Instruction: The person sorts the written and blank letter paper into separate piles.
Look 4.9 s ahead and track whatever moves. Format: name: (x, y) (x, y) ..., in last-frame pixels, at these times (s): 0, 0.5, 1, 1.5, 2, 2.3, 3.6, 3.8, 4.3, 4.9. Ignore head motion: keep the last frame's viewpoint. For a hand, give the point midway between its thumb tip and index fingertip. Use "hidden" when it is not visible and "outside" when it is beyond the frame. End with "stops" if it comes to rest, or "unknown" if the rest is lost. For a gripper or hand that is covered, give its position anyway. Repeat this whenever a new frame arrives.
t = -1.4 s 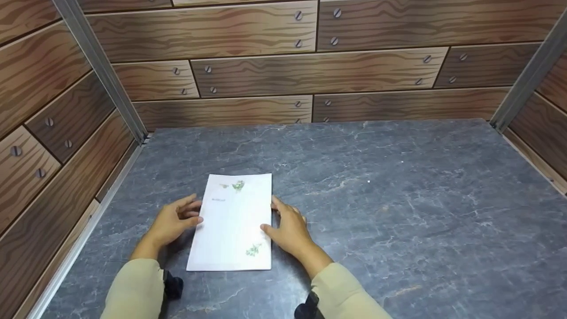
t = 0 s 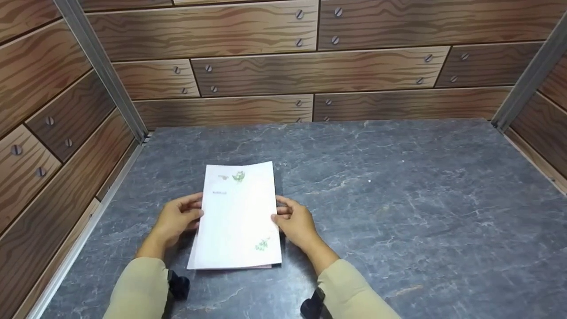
white letter paper with green floral print: (237, 214) (249, 208) (265, 206) (283, 207) (300, 209) (307, 210) (319, 216) stops
left hand: (214, 206) (223, 200) (238, 199) (256, 198) (271, 199) (278, 200) (290, 207) (289, 207) (289, 208) (289, 203)
right hand: (283, 209) (293, 204) (309, 203) (325, 204) (341, 205) (347, 206) (360, 213) (360, 213) (362, 214) (364, 209)

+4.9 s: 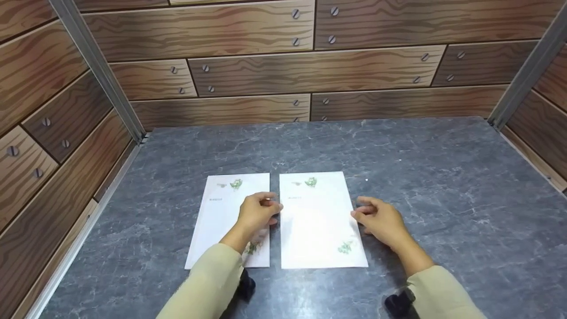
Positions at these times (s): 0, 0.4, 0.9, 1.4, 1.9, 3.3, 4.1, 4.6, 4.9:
left hand: (287, 202) (285, 192) (271, 181) (252, 180) (231, 185) (203, 206) (202, 210) (205, 214) (206, 215)
right hand: (361, 208) (361, 195) (360, 180) (354, 174) (340, 176) (296, 194) (282, 203) (280, 207) (279, 209)

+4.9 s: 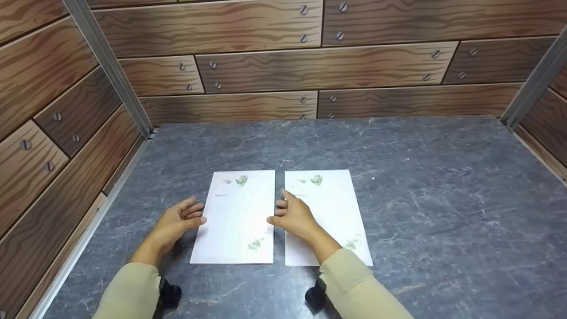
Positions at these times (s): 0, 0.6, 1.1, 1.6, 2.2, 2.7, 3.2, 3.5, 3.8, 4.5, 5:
white letter paper with green floral print: (238, 215) (238, 215) (237, 215) (239, 213) (242, 209) (255, 201) (272, 199) (283, 200) (294, 201) (314, 206) (321, 209)
left hand: (211, 211) (211, 209) (212, 209) (212, 212) (217, 209) (227, 202) (245, 201) (255, 200) (267, 201) (285, 204) (292, 207)
right hand: (284, 206) (282, 206) (282, 204) (282, 206) (286, 203) (298, 196) (315, 195) (325, 195) (336, 197) (356, 201) (361, 204)

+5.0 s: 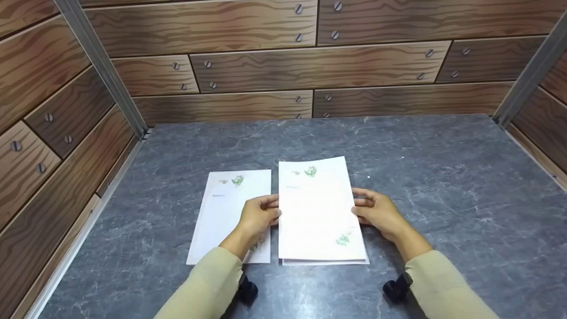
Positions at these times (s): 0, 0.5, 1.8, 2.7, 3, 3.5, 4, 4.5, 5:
left hand: (288, 206) (289, 211) (288, 206) (274, 178) (261, 177) (238, 181) (223, 186) (214, 195) (209, 201)
right hand: (357, 203) (358, 204) (362, 200) (350, 177) (341, 177) (319, 182) (301, 189) (286, 199) (278, 205)

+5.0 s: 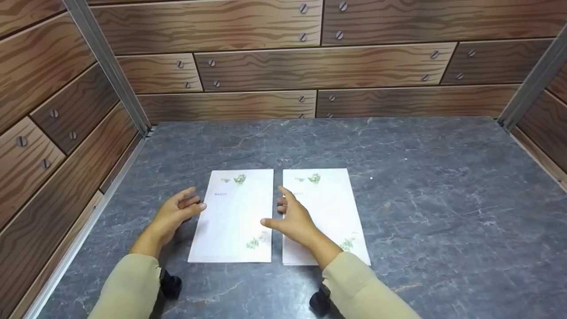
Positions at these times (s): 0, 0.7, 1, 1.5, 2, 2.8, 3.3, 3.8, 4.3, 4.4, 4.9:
white letter paper with green floral print: (237, 214) (237, 214) (237, 214) (234, 214) (233, 216) (242, 207) (258, 205) (278, 204) (297, 204) (299, 205) (312, 208)
left hand: (211, 199) (209, 203) (209, 203) (208, 204) (210, 209) (217, 202) (233, 200) (252, 200) (270, 200) (272, 200) (283, 203)
right hand: (280, 205) (276, 209) (277, 209) (275, 208) (278, 208) (287, 200) (303, 198) (321, 199) (338, 199) (341, 198) (354, 202)

